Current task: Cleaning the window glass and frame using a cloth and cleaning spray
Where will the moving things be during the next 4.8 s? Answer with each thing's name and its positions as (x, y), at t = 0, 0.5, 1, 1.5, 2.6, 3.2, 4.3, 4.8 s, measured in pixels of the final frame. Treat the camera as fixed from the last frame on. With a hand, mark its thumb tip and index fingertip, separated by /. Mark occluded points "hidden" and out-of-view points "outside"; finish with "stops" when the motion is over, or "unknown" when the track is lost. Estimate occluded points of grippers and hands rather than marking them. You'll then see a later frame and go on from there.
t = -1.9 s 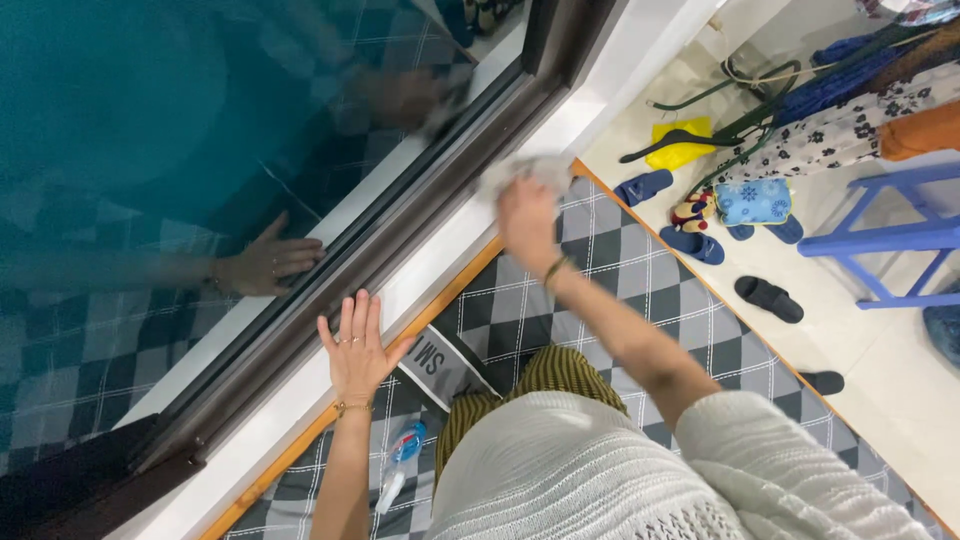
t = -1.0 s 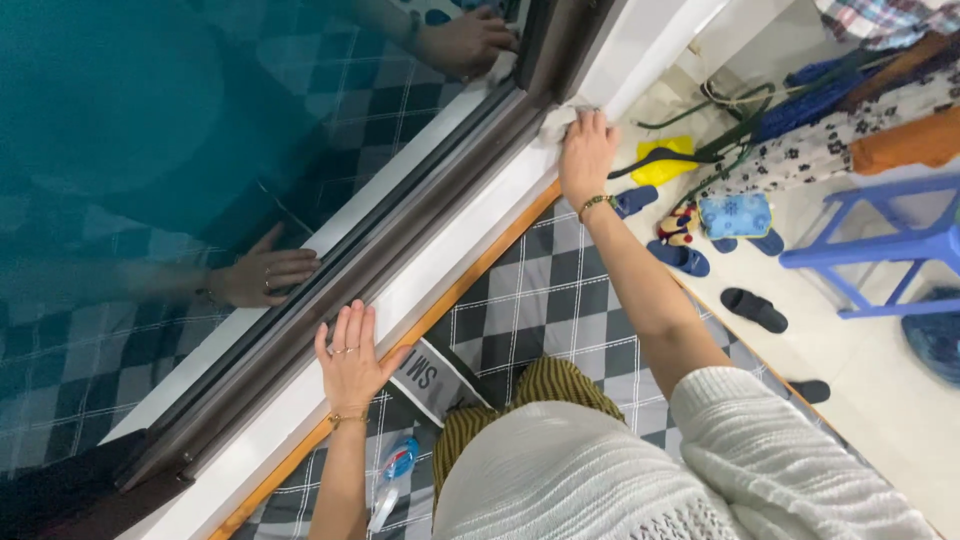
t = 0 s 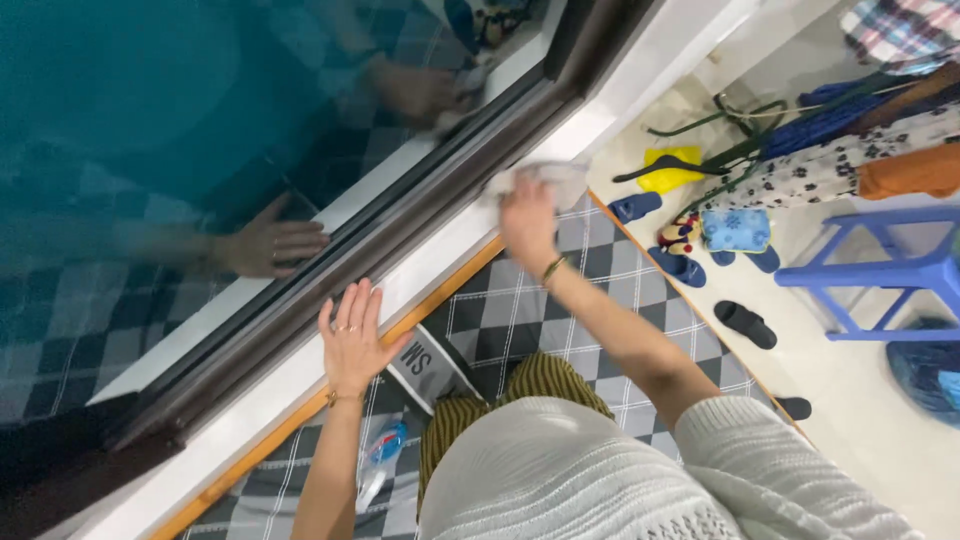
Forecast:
grey cleaning cloth with blue trim: (543, 181) (463, 257) (505, 194) (351, 323) (226, 421) stops
left hand: (416, 333)/(381, 291) (407, 341)/(371, 297) (407, 342)/(372, 301) (370, 439)/(337, 416) (276, 399)/(209, 411) (271, 404)/(202, 417) (275, 400)/(208, 412) (273, 400)/(208, 410)
right hand: (508, 204)/(510, 204) (473, 241)/(472, 241) (481, 212)/(480, 202) (312, 350)/(311, 345) outside unknown

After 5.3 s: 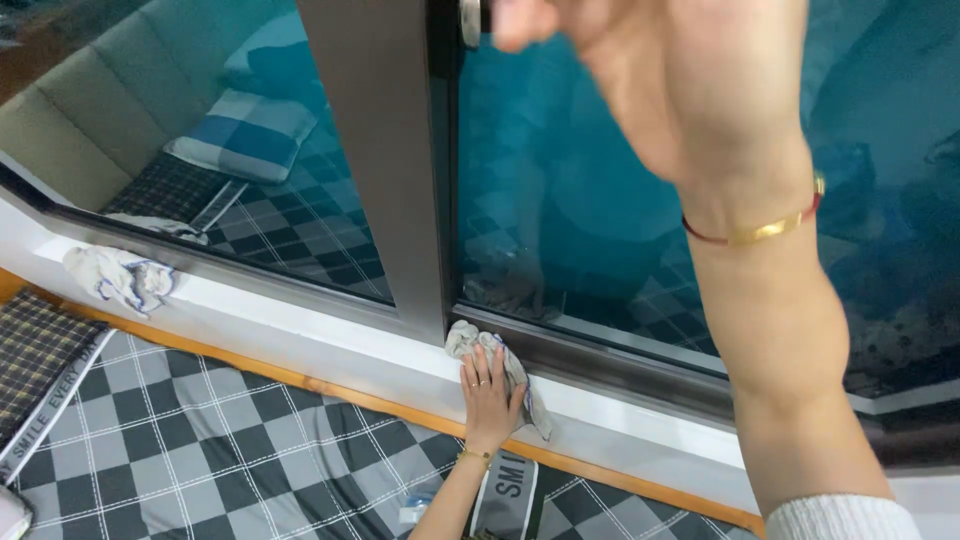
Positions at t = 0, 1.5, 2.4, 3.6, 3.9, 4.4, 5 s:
grey cleaning cloth with blue trim: (492, 363) (570, 378) (610, 447) (590, 448) (590, 450) (568, 440) (553, 433)
sliding glass window panel with dark frame: (675, 218) (675, 218) (793, 295) (698, 283) (703, 284) (629, 279) (548, 259)
left hand: (522, 382)/(498, 347) (587, 378)/(585, 366) (598, 448)/(605, 435) (579, 454)/(589, 446) (576, 453)/(589, 445) (562, 447)/(572, 438) (546, 442)/(556, 431)

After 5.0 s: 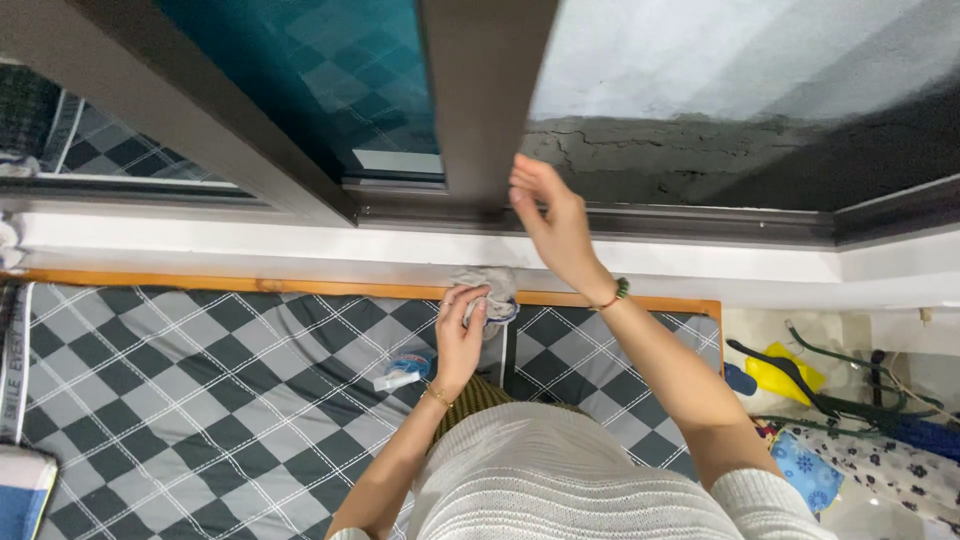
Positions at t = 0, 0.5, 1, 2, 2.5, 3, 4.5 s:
grey cleaning cloth with blue trim: (486, 293) (479, 300) (486, 302) (441, 272) (440, 220) (483, 220) (622, 234)
sliding glass window panel with dark frame: (367, 90) (288, 76) (258, 78) (330, 179) stops
left hand: (480, 303)/(488, 290) (467, 302)/(476, 292) (470, 289)/(477, 277) (428, 278)/(433, 264) (431, 231)/(417, 206) (514, 248)/(493, 215) (628, 275)/(638, 223)
right hand: (516, 193)/(516, 157) (440, 192)/(436, 151) (388, 203)/(381, 147) (451, 262)/(442, 238) (419, 214)/(406, 192) (487, 219)/(482, 194) (615, 226)/(627, 200)

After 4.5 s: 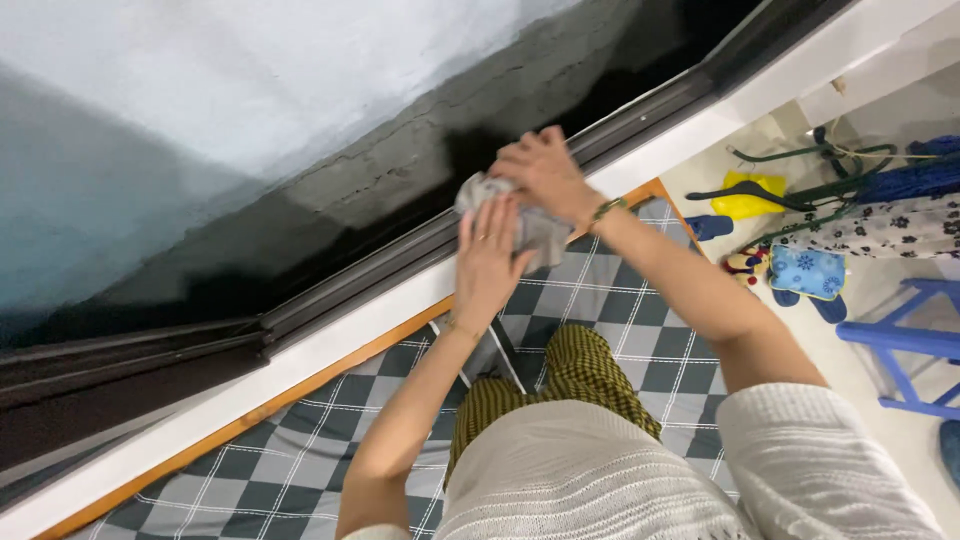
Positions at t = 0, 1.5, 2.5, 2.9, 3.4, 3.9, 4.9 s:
grey cleaning cloth with blue trim: (510, 214) (501, 202) (633, 134) (638, 120) (626, 138) (613, 149) (633, 123)
left hand: (537, 250)/(516, 200) (466, 247)/(447, 245) (706, 145)/(706, 83) (690, 116)/(701, 84) (678, 101)/(703, 75) (623, 133)/(648, 117) (690, 108)/(706, 78)
right hand: (501, 209)/(497, 176) (484, 205)/(486, 190) (704, 206)/(730, 174) (697, 145)/(719, 108) (681, 115)/(692, 96) (661, 133)/(659, 134) (703, 111)/(705, 93)

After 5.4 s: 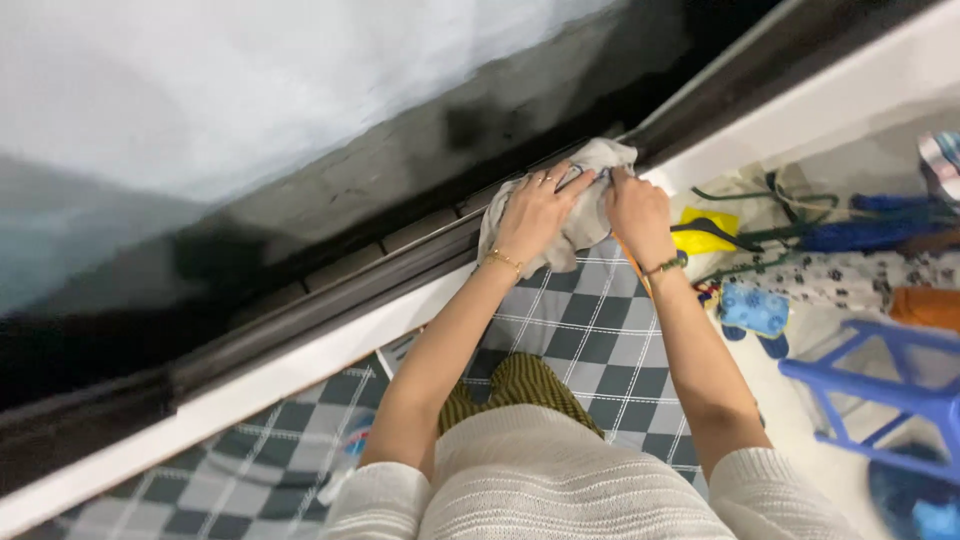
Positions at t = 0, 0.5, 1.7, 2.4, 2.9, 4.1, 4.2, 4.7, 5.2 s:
grey cleaning cloth with blue trim: (562, 207) (391, 284) (321, 325) (352, 308) (304, 339) (299, 335) (299, 334) (275, 349) (289, 345)
left hand: (573, 198)/(593, 173) (388, 282)/(389, 258) (354, 289)/(355, 285) (328, 381)/(317, 380) (237, 430)/(206, 433) (252, 422)/(223, 419) (250, 417)/(216, 415) (257, 413)/(223, 411) (250, 421)/(200, 419)
right hand: (611, 188)/(614, 185) (436, 281)/(444, 272) (387, 323)/(388, 309) (316, 387)/(284, 390) (190, 412)/(164, 420) (164, 392)/(166, 387) (174, 409)/(173, 397) (138, 424)/(139, 424) (184, 410)/(166, 408)

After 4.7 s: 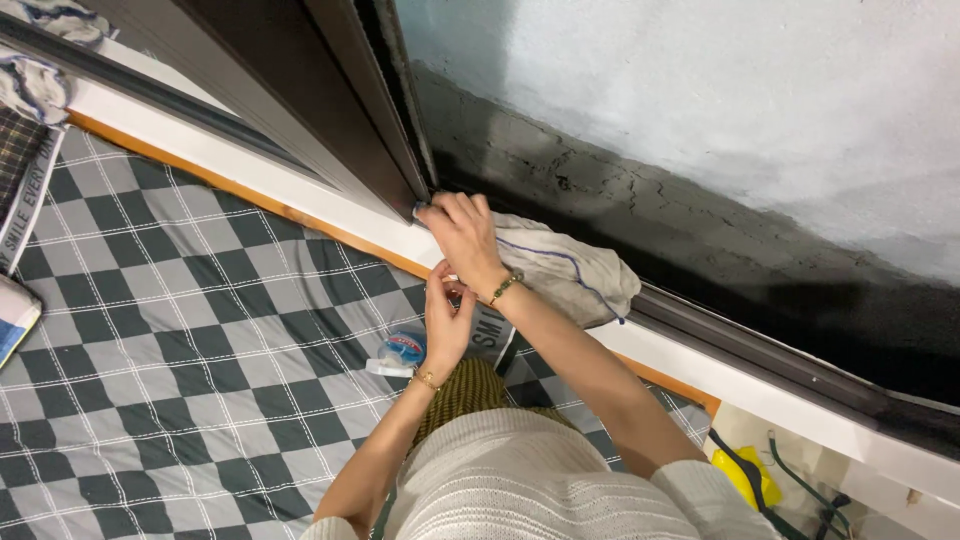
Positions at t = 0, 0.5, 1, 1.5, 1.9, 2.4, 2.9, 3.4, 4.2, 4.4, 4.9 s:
grey cleaning cloth with blue trim: (552, 270) (549, 273) (572, 274) (578, 284) (706, 320) (884, 402) (845, 399) (878, 406) (850, 408) (752, 372) (852, 416)
left hand: (468, 286)/(450, 261) (461, 287)/(441, 251) (474, 292)/(455, 263) (482, 272)/(471, 250) (624, 274)/(629, 255) (665, 275)/(651, 262) (658, 274)/(642, 262) (651, 353)/(691, 330) (646, 347)/(686, 330) (649, 354)/(686, 332) (782, 424)/(837, 398)
right hand: (424, 217)/(421, 217) (443, 236)/(433, 222) (523, 266)/(511, 252) (492, 258)/(496, 253) (659, 322)/(658, 314) (849, 412)/(833, 393) (754, 374)/(750, 361) (831, 397)/(826, 394) (781, 384)/(774, 381) (672, 349)/(673, 329) (858, 433)/(910, 434)

